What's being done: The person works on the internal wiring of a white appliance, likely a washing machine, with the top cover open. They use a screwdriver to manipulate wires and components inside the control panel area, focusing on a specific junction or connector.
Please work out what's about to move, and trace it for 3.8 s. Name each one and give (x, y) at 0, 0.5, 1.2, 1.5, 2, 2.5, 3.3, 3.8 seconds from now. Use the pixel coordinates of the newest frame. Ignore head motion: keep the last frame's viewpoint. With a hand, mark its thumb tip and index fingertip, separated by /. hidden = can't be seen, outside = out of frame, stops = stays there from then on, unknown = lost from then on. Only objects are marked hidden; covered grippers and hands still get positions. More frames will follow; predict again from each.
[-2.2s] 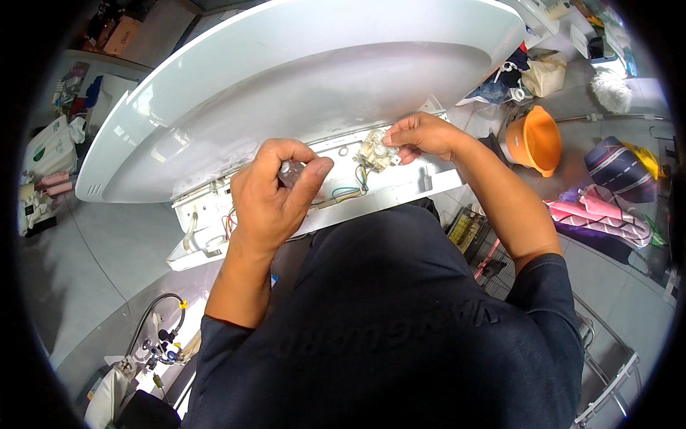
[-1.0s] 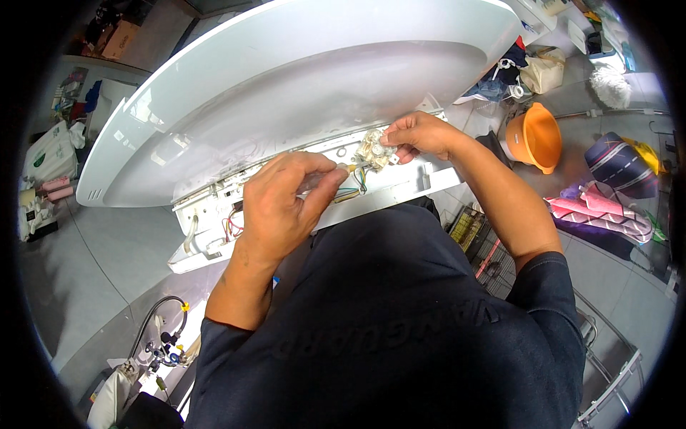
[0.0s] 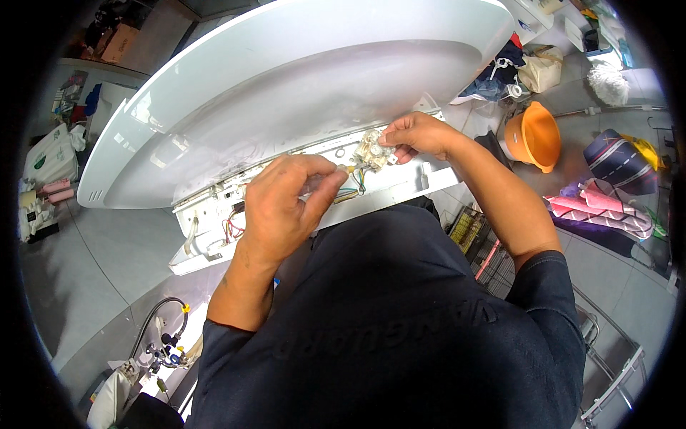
screwdriver with clear and yellow handle: (330, 177) (329, 175) (324, 179) (321, 186) (327, 190) (326, 187) (329, 191) (326, 184)
left hand: (338, 178)/(332, 170) (331, 185)/(321, 169) (311, 199)/(312, 183) (307, 199)/(298, 185) (321, 208)/(315, 194) (305, 200)/(309, 190) (313, 196)/(306, 176) (318, 198)/(318, 182)

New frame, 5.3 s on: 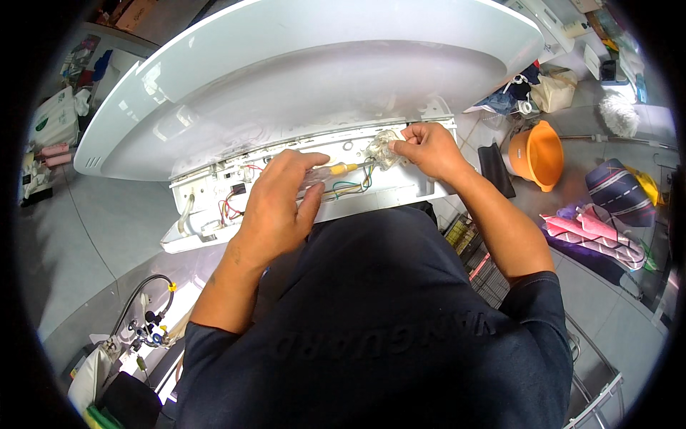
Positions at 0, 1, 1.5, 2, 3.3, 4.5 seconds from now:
screwdriver with clear and yellow handle: (333, 171) (335, 174) (332, 176) (335, 173) (319, 173) (339, 170)
left hand: (319, 179)/(323, 156) (319, 179)/(324, 167) (313, 180)/(312, 174) (318, 192)/(336, 180) (303, 188)/(303, 172) (326, 182)/(322, 169)
right hand: (393, 147)/(401, 147) (393, 147)/(402, 149) (393, 148)/(402, 149) (392, 147)/(400, 149) (386, 137)/(394, 148) (386, 135)/(391, 147)

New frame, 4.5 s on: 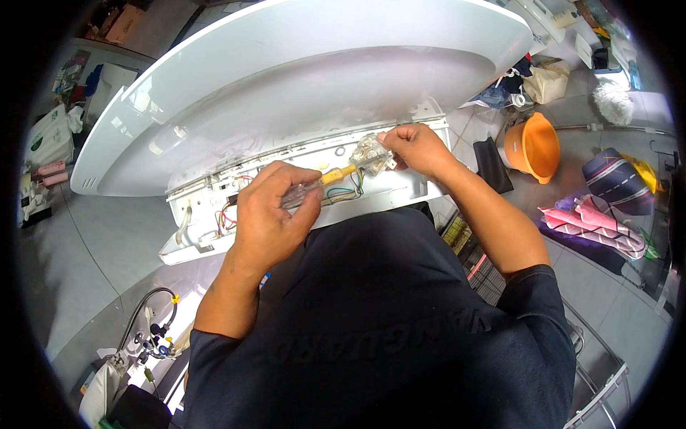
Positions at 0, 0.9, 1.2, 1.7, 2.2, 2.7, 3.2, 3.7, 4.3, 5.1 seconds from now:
screwdriver with clear and yellow handle: (329, 178) (343, 178) (353, 185) hidden hidden hidden hidden (356, 171) (346, 190) (355, 178)
left hand: (317, 191)/(313, 179) (323, 187)/(316, 175) (331, 204)/(330, 188) (380, 218)/(374, 179) (386, 210)/(377, 164) (382, 197)/(362, 142) (382, 199)/(364, 150) (339, 199)/(341, 178) (359, 203)/(360, 173) (335, 206)/(353, 181)
right hand: (377, 137)/(383, 149) (375, 140)/(390, 154) (371, 141)/(392, 156) (377, 140)/(398, 152) (391, 131)/(405, 145) (386, 133)/(401, 144) (388, 135)/(401, 145) (381, 135)/(401, 150) (368, 143)/(393, 152) (365, 142)/(396, 151)

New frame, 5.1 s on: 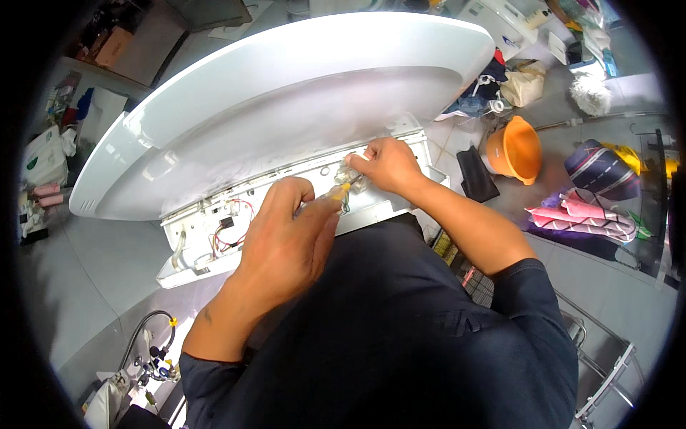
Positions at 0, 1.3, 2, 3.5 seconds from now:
screwdriver with clear and yellow handle: (338, 194) hidden (294, 189) (290, 187)
left hand: (321, 221)/(336, 197) (318, 209)/(335, 179) (269, 213)/(279, 182) (246, 188)/(238, 176)
right hand: (347, 161)/(377, 167) (351, 158)/(378, 165) (352, 155)/(378, 166) (478, 162)/(470, 160)

